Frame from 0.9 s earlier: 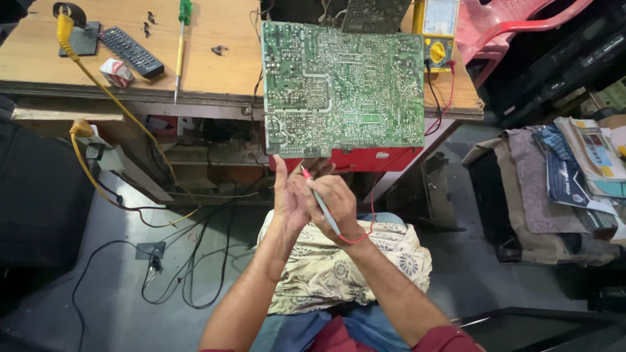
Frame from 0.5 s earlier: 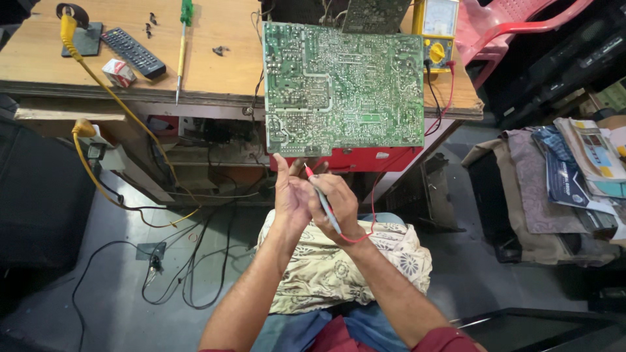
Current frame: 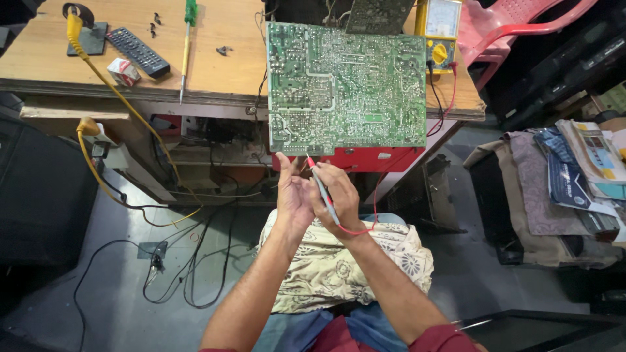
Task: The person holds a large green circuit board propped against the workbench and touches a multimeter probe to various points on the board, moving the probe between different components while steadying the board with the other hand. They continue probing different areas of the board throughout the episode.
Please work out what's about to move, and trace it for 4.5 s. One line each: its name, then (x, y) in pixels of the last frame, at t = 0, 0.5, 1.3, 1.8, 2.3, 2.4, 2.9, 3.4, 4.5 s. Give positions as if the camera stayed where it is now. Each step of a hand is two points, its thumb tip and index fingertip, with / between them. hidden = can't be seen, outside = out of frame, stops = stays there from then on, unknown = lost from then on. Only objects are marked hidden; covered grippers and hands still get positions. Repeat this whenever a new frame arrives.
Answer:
red and grey multimeter probe: (324, 193) (320, 189) (317, 190) (313, 190) (310, 189) (308, 189) (307, 189) (308, 186) (313, 189)
right hand: (313, 181)/(316, 168) (308, 180)/(312, 166) (307, 180)/(307, 165) (304, 185)/(306, 164) (303, 184)/(304, 162) (302, 182)/(304, 161) (299, 183)/(302, 161) (300, 184)/(303, 160) (306, 180)/(308, 167)

